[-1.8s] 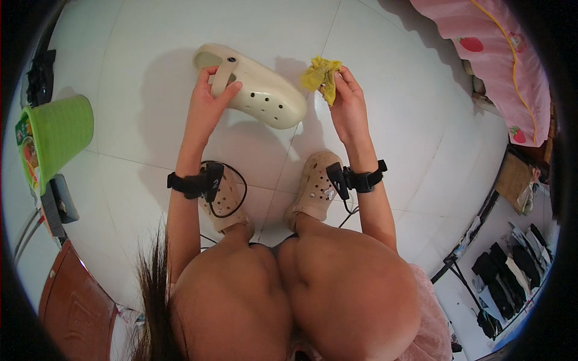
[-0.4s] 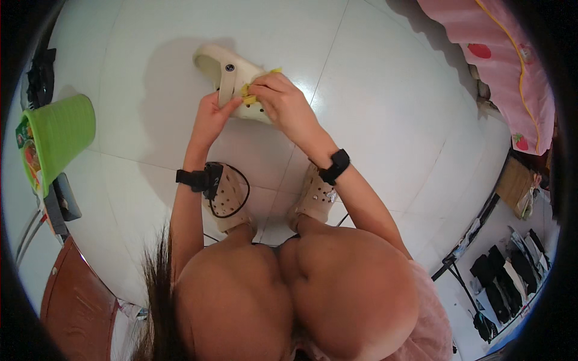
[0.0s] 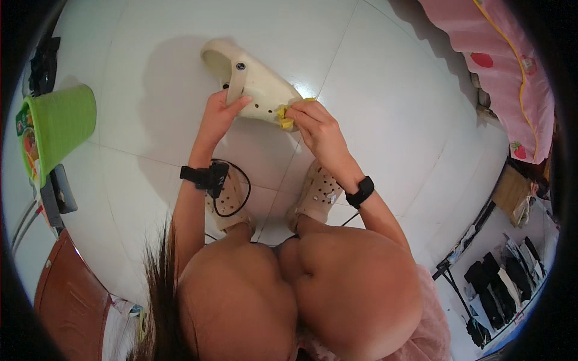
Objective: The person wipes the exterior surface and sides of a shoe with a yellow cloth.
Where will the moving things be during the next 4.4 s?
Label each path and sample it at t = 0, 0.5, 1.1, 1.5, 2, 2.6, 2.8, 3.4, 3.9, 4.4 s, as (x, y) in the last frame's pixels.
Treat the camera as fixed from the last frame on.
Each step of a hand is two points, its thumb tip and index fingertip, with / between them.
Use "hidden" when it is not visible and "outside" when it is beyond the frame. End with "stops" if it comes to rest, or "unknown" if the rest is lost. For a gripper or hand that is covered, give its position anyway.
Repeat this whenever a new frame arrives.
cream clog shoe: (253, 84) (253, 84) (254, 81) (258, 82) (275, 88) (267, 88) stops
yellow cloth: (285, 117) (287, 104) (278, 89) (304, 93) (319, 74) (302, 70) (298, 72) (286, 78) (265, 78) (276, 76)
left hand: (249, 95)/(250, 94) (252, 89)/(255, 89) (255, 87)/(256, 86) (262, 73)/(263, 73) (261, 70)/(268, 71) (232, 88)/(225, 83) (253, 91)/(246, 85) (264, 84)/(272, 81) (261, 86)/(269, 87) (258, 87)/(268, 84)
right hand: (298, 122)/(289, 110) (297, 111)/(292, 100) (290, 97)/(284, 85) (312, 97)/(308, 88) (325, 79)/(324, 72) (307, 75)/(306, 67) (305, 77)/(305, 70) (290, 74)/(291, 67) (274, 88)/(272, 79) (281, 85)/(279, 77)

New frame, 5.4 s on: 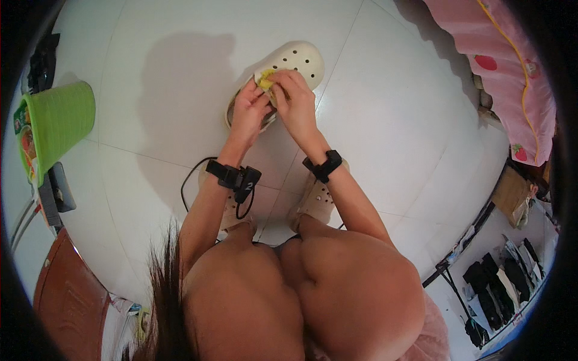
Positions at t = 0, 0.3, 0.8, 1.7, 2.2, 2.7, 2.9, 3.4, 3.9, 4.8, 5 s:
yellow cloth: (266, 80) (255, 90) (259, 77) (314, 77) (277, 85) (277, 85) (295, 71) (281, 91) (291, 88) (300, 77) (333, 74)
left hand: (266, 90)/(269, 72) (265, 96)/(265, 77) (267, 97)/(271, 79) (271, 88)/(274, 77) (269, 82)/(274, 73) (270, 81)/(273, 74) (270, 81)/(274, 74) (268, 82)/(273, 75) (270, 81)/(276, 76) (266, 81)/(270, 77) (254, 70)/(262, 71)
right hand: (270, 83)/(268, 77) (262, 90)/(261, 84) (267, 78)/(265, 73) (318, 76)/(318, 69) (293, 81)/(292, 75) (288, 88)/(287, 79) (295, 84)/(294, 72) (291, 95)/(287, 85) (292, 97)/(291, 89) (307, 78)/(306, 70) (336, 68)/(332, 63)

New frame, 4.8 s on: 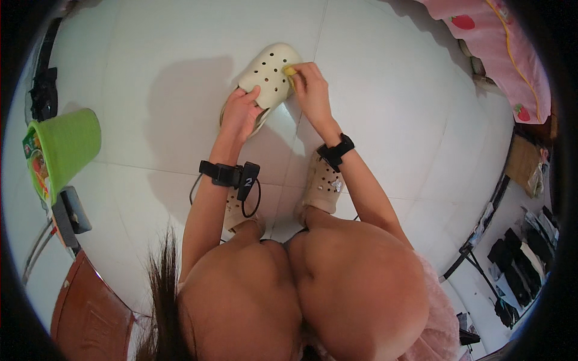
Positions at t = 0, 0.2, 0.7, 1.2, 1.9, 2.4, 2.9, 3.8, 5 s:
cream clog shoe: (263, 85) (265, 86) (261, 77) (258, 86) (257, 91) (253, 96) (254, 95) (241, 98) (232, 100)
yellow cloth: (289, 73) (320, 66) (316, 65) (275, 63) (265, 73) (258, 100) (265, 85) (251, 92) (248, 128)
left hand: (257, 82)/(262, 78) (244, 73)/(253, 73) (243, 69)/(249, 65) (240, 72)/(251, 69) (243, 86)/(249, 82) (248, 92)/(249, 90) (246, 93)/(248, 88) (231, 93)/(236, 87) (229, 114)/(234, 106)
right hand: (296, 73)/(293, 66) (322, 59)/(318, 55) (321, 56)/(313, 51) (280, 71)/(277, 62) (269, 84)/(270, 74) (274, 98)/(270, 89) (269, 95)/(268, 86) (260, 94)/(255, 87) (256, 131)/(250, 123)

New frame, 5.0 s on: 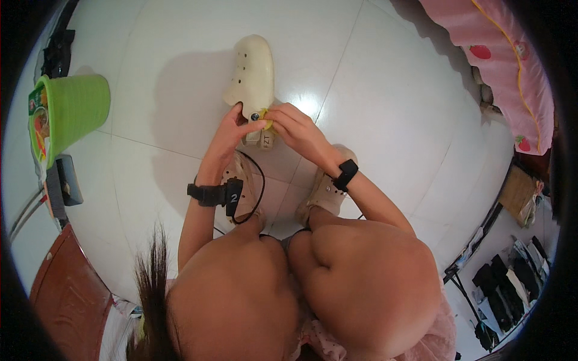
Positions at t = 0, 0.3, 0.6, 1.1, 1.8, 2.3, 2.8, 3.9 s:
cream clog shoe: (254, 88) (254, 75) (247, 43) (254, 60) (258, 59) (268, 62) stops
yellow cloth: (266, 118) (274, 87) (312, 50) (304, 70) (310, 71) (306, 75) (312, 76) (297, 63)
left hand: (250, 101)/(254, 94) (266, 90)/(263, 92) (257, 55)/(258, 57) (283, 74)/(283, 74) (288, 86)/(290, 90) (257, 31)/(254, 30) (255, 35)/(254, 36) (252, 34)/(250, 36)
right hand: (274, 122)/(269, 113) (279, 83)/(275, 76) (314, 47)/(312, 39) (310, 70)/(308, 63) (314, 78)/(315, 69) (312, 80)/(310, 70) (315, 80)/(312, 71) (299, 66)/(295, 57)

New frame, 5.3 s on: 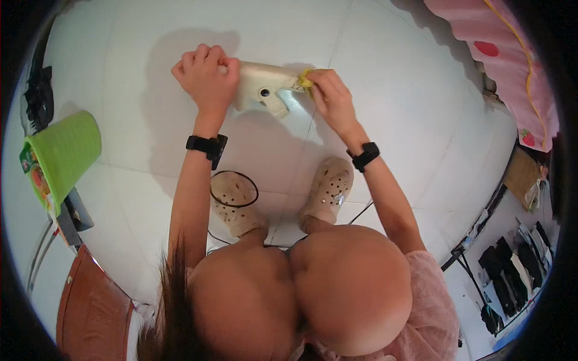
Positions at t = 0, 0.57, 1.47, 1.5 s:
yellow cloth: (306, 80) (328, 97) (315, 85) (315, 85)
left hand: (224, 56)/(222, 59) (225, 56)/(223, 56) (274, 74)/(273, 64) (274, 74)/(274, 65)
right hand: (300, 83)/(296, 74) (331, 97)/(330, 91) (326, 75)/(312, 65) (326, 74)/(312, 65)

